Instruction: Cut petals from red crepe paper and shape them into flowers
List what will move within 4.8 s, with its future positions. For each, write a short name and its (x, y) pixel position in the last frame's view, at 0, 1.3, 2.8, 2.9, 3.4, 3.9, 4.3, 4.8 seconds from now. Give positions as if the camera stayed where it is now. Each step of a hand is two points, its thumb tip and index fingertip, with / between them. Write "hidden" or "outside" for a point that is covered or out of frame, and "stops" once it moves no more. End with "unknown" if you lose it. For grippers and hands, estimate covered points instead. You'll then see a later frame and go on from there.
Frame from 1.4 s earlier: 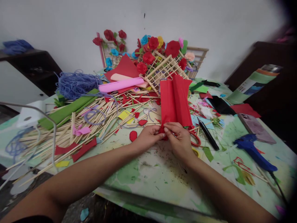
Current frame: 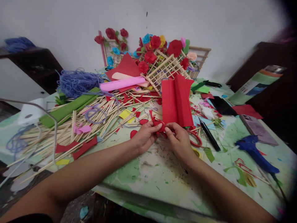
small red crepe paper piece: (160, 128) (158, 127) (160, 126) (160, 127) (161, 126) (153, 118) (151, 116) (147, 111)
scissors with yellow and red handles: (195, 142) (195, 142) (195, 142) (195, 142) (195, 142) (174, 136) (174, 135) (179, 134)
left hand: (164, 124)/(162, 124) (165, 125)/(164, 125) (166, 126)/(166, 126) (166, 126)/(166, 127) (167, 128)/(166, 127) (158, 117)/(156, 117) (155, 114)/(153, 115) (150, 108)/(147, 110)
right hand: (166, 128)/(164, 129) (165, 130)/(164, 118) (165, 130)/(164, 131) (165, 129)/(165, 135) (166, 129)/(165, 135) (182, 140)/(180, 135) (181, 142)/(181, 132) (174, 141)/(178, 130)

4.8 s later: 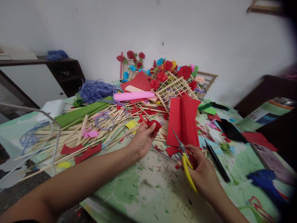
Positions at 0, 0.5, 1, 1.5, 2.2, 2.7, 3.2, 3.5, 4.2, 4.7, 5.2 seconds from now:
small red crepe paper piece: (155, 125) (158, 130) (157, 130) (157, 131) (157, 131) (157, 131) (158, 130) (158, 131) (161, 133) stops
scissors with yellow and red handles: (185, 155) (174, 156) (173, 155) (173, 155) (173, 155) (174, 156) (175, 157) (177, 159) (179, 160) (180, 161) (184, 164)
left hand: (158, 123)/(155, 125) (164, 131)/(161, 131) (162, 131)/(160, 131) (161, 131)/(160, 131) (162, 131)/(160, 132) (163, 130)/(161, 131) (164, 129)/(163, 130) (163, 130)/(163, 130) (167, 134)/(167, 135) (168, 135)/(167, 136) (167, 138)/(166, 140)
right hand: (179, 161)/(184, 149) (172, 160)/(175, 144) (170, 160)/(175, 144) (170, 159)/(176, 144) (170, 159)/(175, 146) (169, 159)/(172, 148) (171, 160)/(172, 151) (170, 161)/(172, 154) (171, 162)/(175, 151) (176, 164)/(175, 152) (178, 166)/(177, 159)

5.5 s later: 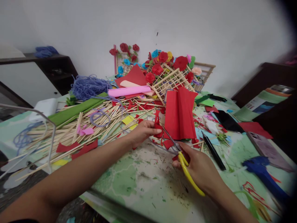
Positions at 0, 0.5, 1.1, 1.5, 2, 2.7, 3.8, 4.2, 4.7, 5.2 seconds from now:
small red crepe paper piece: (159, 129) (160, 131) (160, 131) (160, 133) (169, 159) (169, 155) (164, 139) (166, 143) (164, 144) (161, 146)
scissors with yellow and red handles: (180, 154) (179, 156) (180, 156) (183, 152) (183, 147) (186, 145) (185, 156) (183, 157) (185, 158) (188, 153)
left hand: (164, 132)/(163, 133) (167, 136)/(166, 135) (167, 136)/(166, 136) (167, 137)/(165, 137) (172, 165)/(169, 167) (174, 153)/(169, 156) (168, 137)/(166, 140) (171, 142)/(168, 146) (169, 144)/(166, 145) (165, 146)/(160, 149)
right hand: (173, 159)/(175, 148) (174, 162)/(173, 147) (172, 161)/(173, 147) (176, 155)/(178, 145) (170, 149)/(176, 137) (173, 145)/(180, 135) (178, 159)/(177, 143) (176, 161)/(175, 144) (178, 161)/(176, 146) (178, 158)/(179, 148)

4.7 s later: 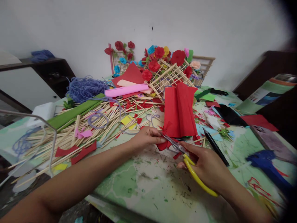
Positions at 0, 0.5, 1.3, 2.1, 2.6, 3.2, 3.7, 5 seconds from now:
small red crepe paper piece: (163, 144) (161, 145) (167, 152) (167, 144) (167, 143) (158, 131) stops
scissors with yellow and red handles: (186, 156) (189, 151) (180, 149) (189, 148) (187, 148) (186, 153) stops
left hand: (168, 143)/(166, 144) (165, 145)/(159, 149) (171, 160)/(173, 143) (175, 151)/(174, 148) (174, 149)/(172, 147) (167, 135)/(162, 134) stops
right hand: (179, 160)/(177, 144) (179, 156)/(179, 146) (171, 154)/(170, 141) (173, 148)/(179, 137) (173, 149)/(179, 137) (178, 158)/(178, 141) (178, 159)/(177, 141) (179, 159)/(175, 148)

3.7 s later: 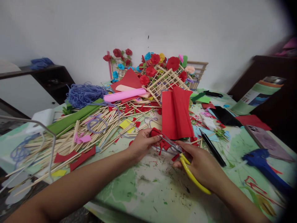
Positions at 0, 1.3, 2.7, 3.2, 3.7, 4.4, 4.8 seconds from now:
small red crepe paper piece: (156, 134) (156, 133) (160, 139) (164, 145) (166, 147) (156, 134) (157, 132)
scissors with yellow and red handles: (182, 155) (183, 156) (190, 149) (182, 150) (186, 150) (186, 152) (181, 156)
left hand: (164, 137)/(160, 137) (165, 137)/(161, 137) (168, 143)/(165, 143) (172, 150)/(169, 150) (174, 154)/(175, 149) (164, 135)/(162, 138) (163, 134)/(161, 137)
right hand: (175, 160)/(174, 143) (176, 161)/(173, 150) (176, 150)/(180, 140) (169, 151)/(172, 141) (172, 154)/(174, 141) (177, 157)/(178, 142) (172, 163)/(172, 147)

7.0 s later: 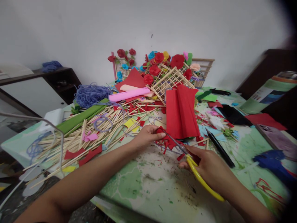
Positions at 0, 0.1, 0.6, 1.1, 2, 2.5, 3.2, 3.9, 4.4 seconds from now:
small red crepe paper piece: (161, 131) (160, 131) (162, 134) (162, 132) (164, 137) (163, 139) (172, 158) stops
left hand: (167, 135)/(166, 138) (168, 135)/(166, 138) (170, 140)/(167, 141) (167, 134)/(166, 135) (168, 137)/(165, 138) (167, 136)/(164, 137) (180, 159)/(176, 155) (180, 157)/(173, 153) (179, 160)/(173, 156)
right hand: (183, 161)/(180, 157) (183, 161)/(180, 156) (183, 162)/(178, 153) (181, 160)/(179, 154) (183, 161)/(179, 151) (181, 161)/(179, 154) (172, 157)/(174, 143) (180, 155)/(180, 143) (177, 158)/(178, 145)

